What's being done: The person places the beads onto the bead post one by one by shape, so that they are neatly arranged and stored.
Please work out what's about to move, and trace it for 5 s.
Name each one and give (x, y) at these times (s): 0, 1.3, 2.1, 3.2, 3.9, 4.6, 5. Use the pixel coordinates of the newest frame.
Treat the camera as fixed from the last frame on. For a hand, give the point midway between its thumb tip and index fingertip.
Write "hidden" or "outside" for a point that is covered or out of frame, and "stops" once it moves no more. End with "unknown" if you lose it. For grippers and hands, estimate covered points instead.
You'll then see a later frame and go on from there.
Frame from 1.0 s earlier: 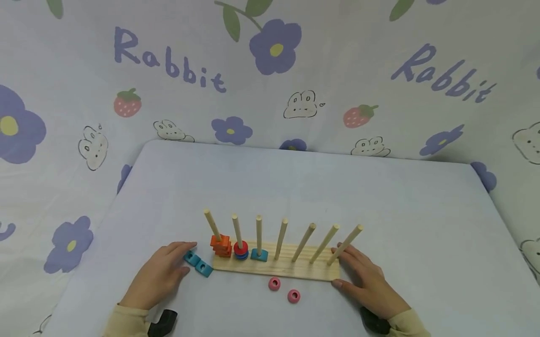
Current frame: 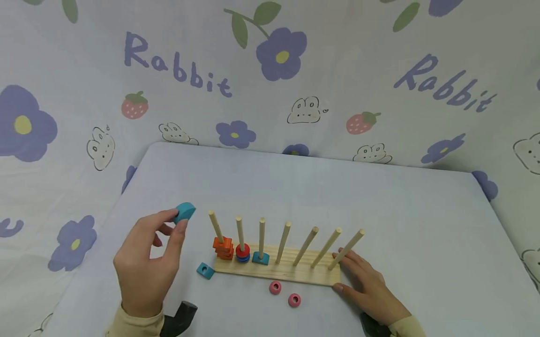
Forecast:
blue half-round wooden bead: (184, 213) (262, 230) (263, 256) stops
blue half-round wooden bead: (205, 271) (205, 271) (205, 271) (205, 271) (198, 248) (257, 216) (266, 218)
left hand: (194, 213) (267, 231) (269, 250) (213, 262) (210, 241) (260, 214) (270, 217)

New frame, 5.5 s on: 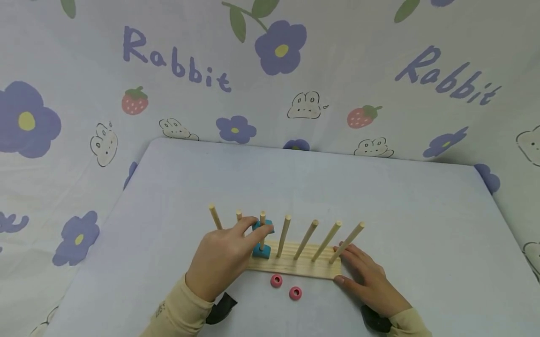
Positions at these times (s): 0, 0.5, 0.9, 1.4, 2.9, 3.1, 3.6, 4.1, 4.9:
blue half-round wooden bead: (262, 227) (263, 246) stops
pink round wooden bead: (295, 293) (295, 293) (295, 293) (295, 293) (289, 281) (293, 258) (290, 219) (282, 222) (276, 254)
left hand: (266, 227) (269, 241) (270, 243) (250, 252) (232, 243) stops

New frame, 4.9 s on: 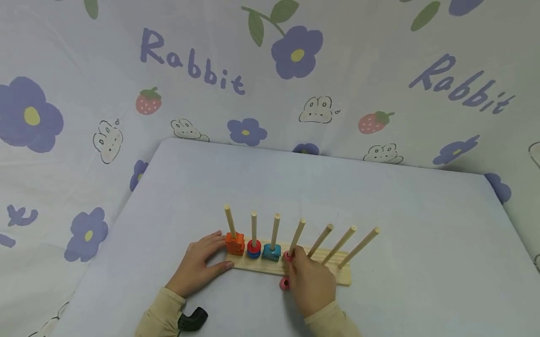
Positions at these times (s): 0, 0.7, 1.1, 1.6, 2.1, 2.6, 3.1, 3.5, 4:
pink round wooden bead: (284, 284) (284, 284) (284, 284) (282, 275) (312, 238) (311, 217) (298, 237) (291, 249) (290, 252)
right hand: (291, 249) (292, 257) (284, 278) (284, 266) (312, 236) (310, 215) (295, 223) (287, 248) (285, 253)

